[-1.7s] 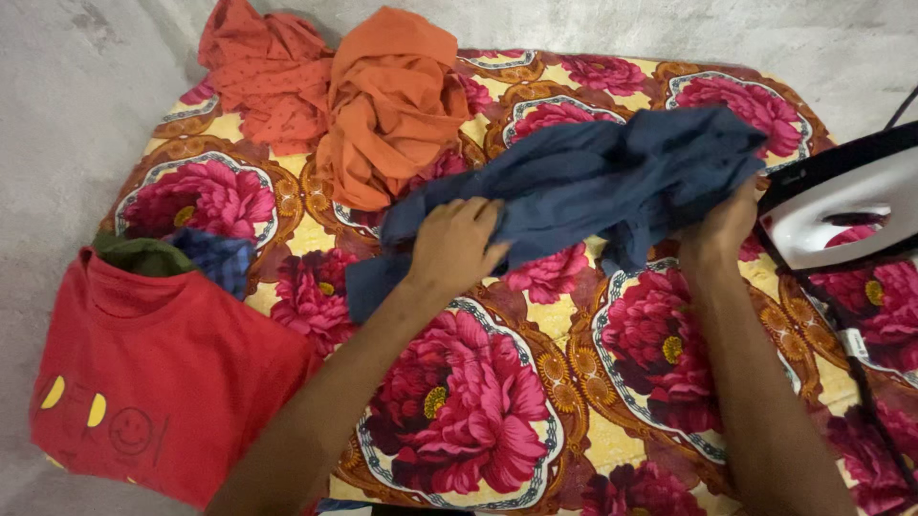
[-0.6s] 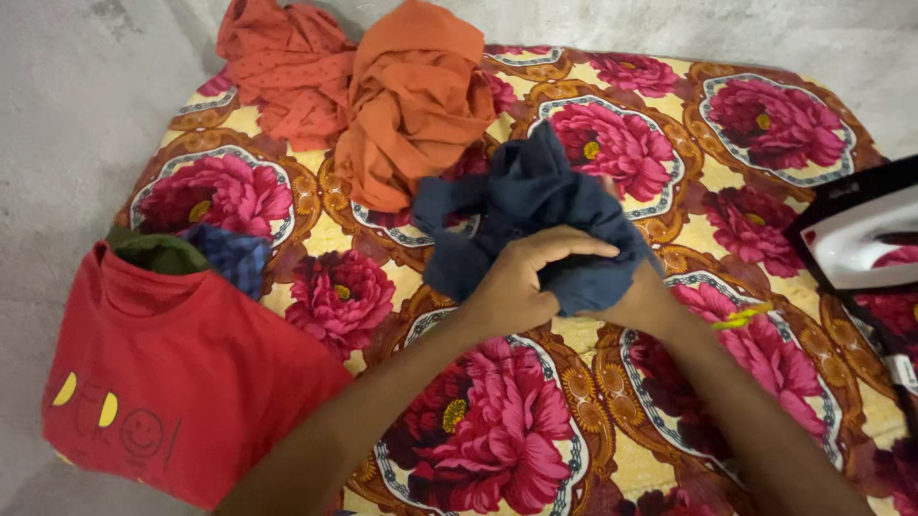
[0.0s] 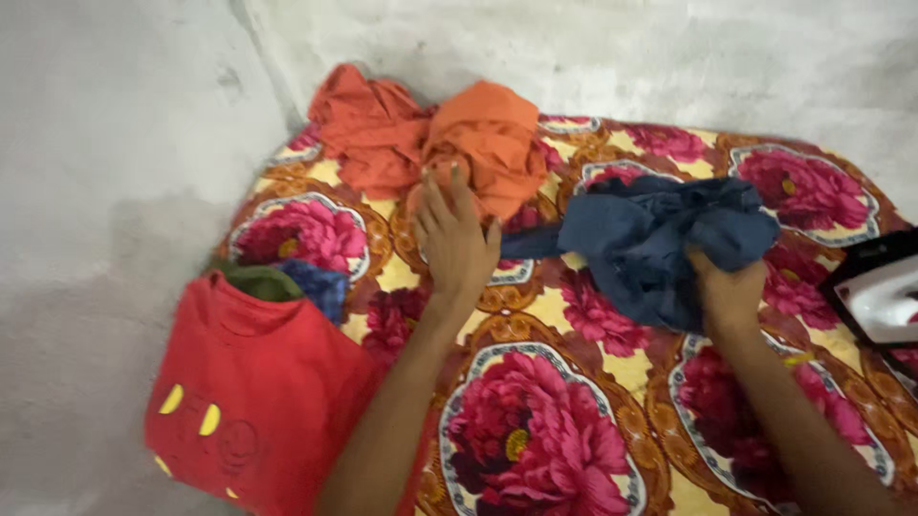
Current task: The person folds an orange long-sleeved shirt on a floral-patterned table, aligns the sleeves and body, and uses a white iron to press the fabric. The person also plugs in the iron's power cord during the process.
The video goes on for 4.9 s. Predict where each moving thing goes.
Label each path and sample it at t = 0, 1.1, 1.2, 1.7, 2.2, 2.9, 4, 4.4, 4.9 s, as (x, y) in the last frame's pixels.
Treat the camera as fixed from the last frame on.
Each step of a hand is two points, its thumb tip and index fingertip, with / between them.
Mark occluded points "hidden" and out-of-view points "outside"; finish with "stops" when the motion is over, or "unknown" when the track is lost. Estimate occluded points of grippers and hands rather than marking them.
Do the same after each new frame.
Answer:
navy blue shirt: (663, 244) (654, 132) stops
plain orange long-sleeved shirt: (483, 148) (627, 228) (647, 236) (721, 263) (688, 250) (714, 249) (701, 216) (698, 231) (750, 241)
left hand: (502, 219)/(458, 162) (627, 304)/(623, 249) (603, 250)/(586, 207) (597, 275)/(582, 241) (520, 187)/(520, 189) (429, 164)/(435, 187) (453, 161)/(455, 182) (534, 206)/(507, 213) (546, 261)/(514, 228)
right hand: (690, 246)/(708, 225) (700, 237)/(683, 223) (712, 240)/(695, 225) (759, 235)/(737, 231) (789, 207)/(774, 214) (813, 228)/(817, 229) (713, 237)/(731, 194) (746, 252)/(759, 201) (724, 334)/(752, 229)

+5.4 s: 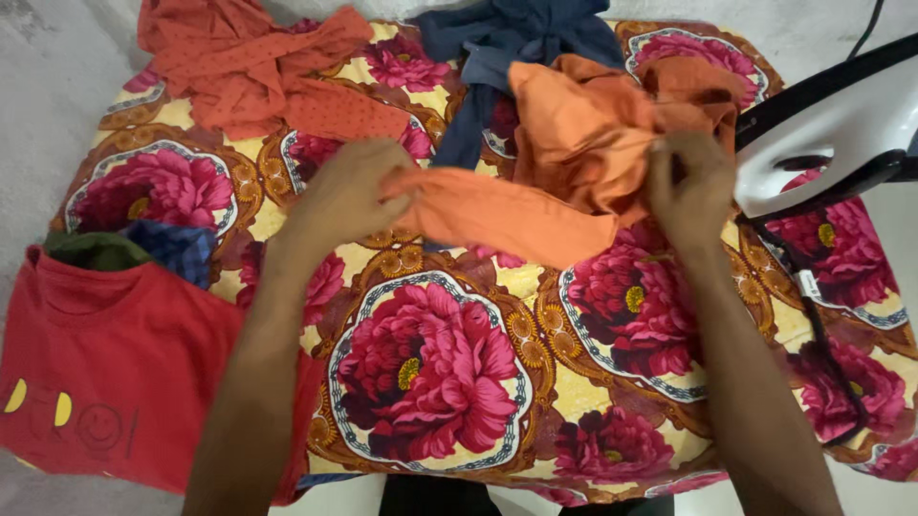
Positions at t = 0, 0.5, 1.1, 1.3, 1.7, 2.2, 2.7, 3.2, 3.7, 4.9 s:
plain orange long-sleeved shirt: (610, 151) (624, 131) (625, 137) (605, 145) (598, 148) (628, 169) (607, 157) (616, 116) (645, 139) (671, 148)
left hand: (408, 198)/(403, 175) (369, 212)/(355, 194) (410, 294)/(380, 278) (421, 311)/(379, 293) (417, 320)/(370, 302) (397, 310)/(357, 293) (393, 312)/(369, 281) (326, 228)/(300, 201) (334, 291)/(315, 263) (364, 298)/(344, 291)
right hand: (658, 145)/(661, 147) (694, 145)/(698, 157) (735, 126)/(738, 109) (661, 148)/(676, 115) (560, 243)/(564, 175) (764, 158)/(748, 179) (603, 254)/(567, 220) (676, 157)/(687, 120) (723, 243)/(730, 205) (719, 151)/(718, 142)

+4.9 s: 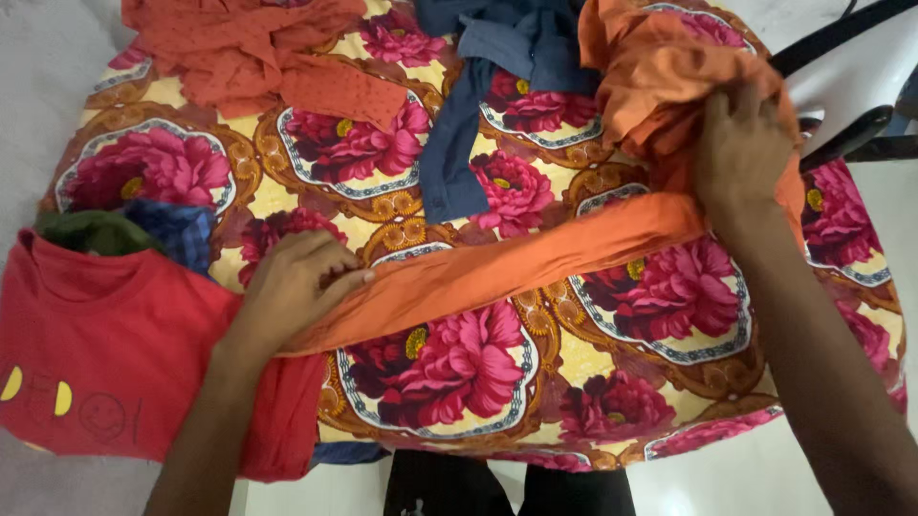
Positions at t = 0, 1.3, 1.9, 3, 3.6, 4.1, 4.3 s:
plain orange long-sleeved shirt: (674, 122) (681, 130) (687, 171) (665, 185) (487, 294) (563, 153) (585, 134)
left hand: (369, 280)/(348, 273) (331, 257)/(300, 244) (293, 285)/(279, 250) (407, 284)/(406, 269) (295, 372)/(288, 337) (295, 316)/(289, 308) (380, 259)/(370, 252)
right hand: (717, 125)/(717, 116) (758, 135)/(762, 134) (704, 237)/(709, 214) (685, 256)/(688, 251) (571, 291)/(571, 271) (558, 209)/(560, 207) (608, 161)/(595, 151)

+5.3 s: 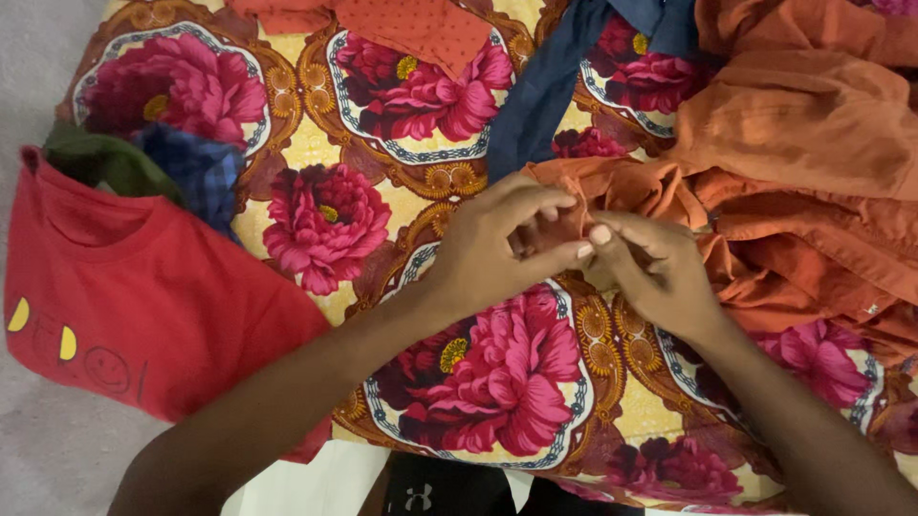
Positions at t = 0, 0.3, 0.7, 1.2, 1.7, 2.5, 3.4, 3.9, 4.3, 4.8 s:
plain orange long-sleeved shirt: (796, 172) (792, 174) (791, 169) (791, 167) (794, 171) (806, 182) (798, 195) (792, 196) (797, 181) (895, 202)
left hand: (581, 252)/(573, 200) (552, 228)/(567, 206) (547, 219)/(556, 210) (562, 220)/(560, 202) (568, 229)/(574, 217) (310, 62)/(321, 67) (545, 273)/(553, 255) (543, 283)/(543, 250) (524, 259)/(512, 243) (490, 228)/(488, 208)
right hand: (599, 236)/(580, 223) (594, 239)/(581, 223) (592, 228)/(595, 202) (596, 222)/(594, 204) (605, 234)/(595, 222) (637, 216)/(638, 217) (767, 149)/(784, 136) (776, 169)/(835, 121) (756, 261)/(783, 190) outside

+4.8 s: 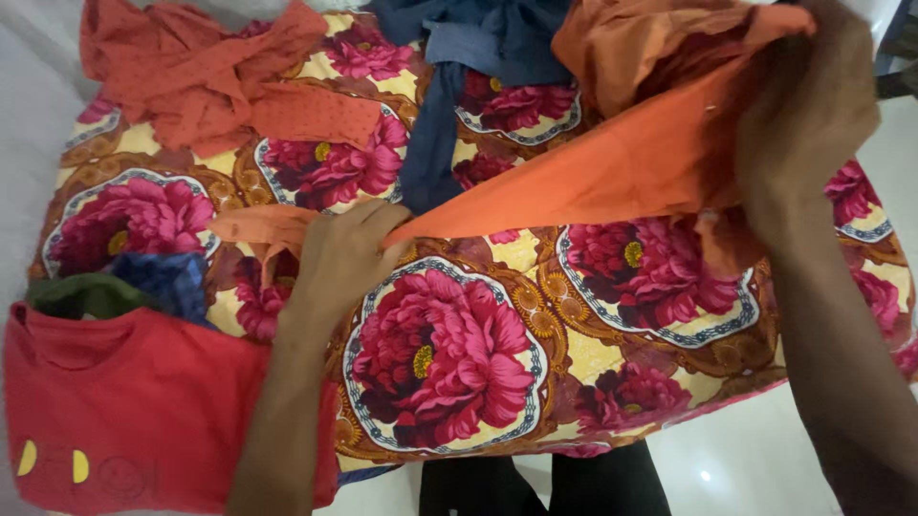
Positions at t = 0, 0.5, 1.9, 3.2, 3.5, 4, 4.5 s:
plain orange long-sleeved shirt: (681, 115) (657, 75) (617, 79) (630, 141) (625, 141) (625, 140) (634, 151)
left hand: (410, 236)/(401, 220) (328, 180)/(305, 167) (317, 166)/(312, 186) (517, 377)/(522, 359) (527, 388)/(532, 378) (500, 377)/(499, 373) (574, 395)/(572, 380)
right hand: (810, 62)/(805, 28) outside (579, 138)/(577, 107) (544, 356)/(534, 352) (549, 370)/(539, 365) (619, 361)/(613, 355) (675, 354)/(661, 348)

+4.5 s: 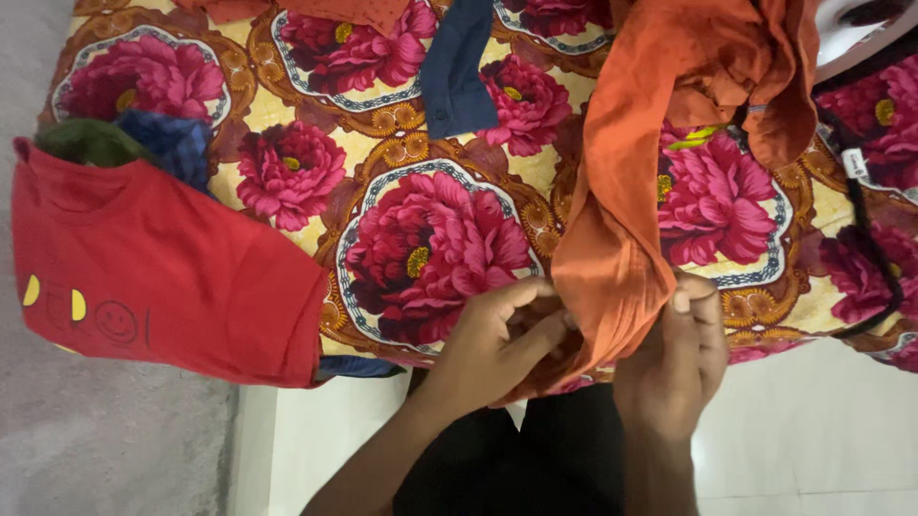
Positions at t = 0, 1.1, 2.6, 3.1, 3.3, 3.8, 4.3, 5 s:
plain orange long-sleeved shirt: (681, 72) (717, 70) (686, 87) (694, 67) (711, 52) (717, 48) (709, 42) (699, 48)
left hand: (567, 324)/(569, 311) (570, 251)/(574, 245) (552, 310)/(544, 320) (553, 268)/(535, 261) (538, 250)/(523, 242) (471, 224)/(463, 216) (503, 231)/(472, 214) (606, 144)/(612, 152)
right hand: (681, 301)/(667, 294) (735, 248)/(701, 218) (659, 365)/(634, 358) (622, 215)/(612, 199) (615, 212)/(603, 195) (643, 177)/(638, 166) (659, 237)/(638, 219) (662, 208)/(621, 241)

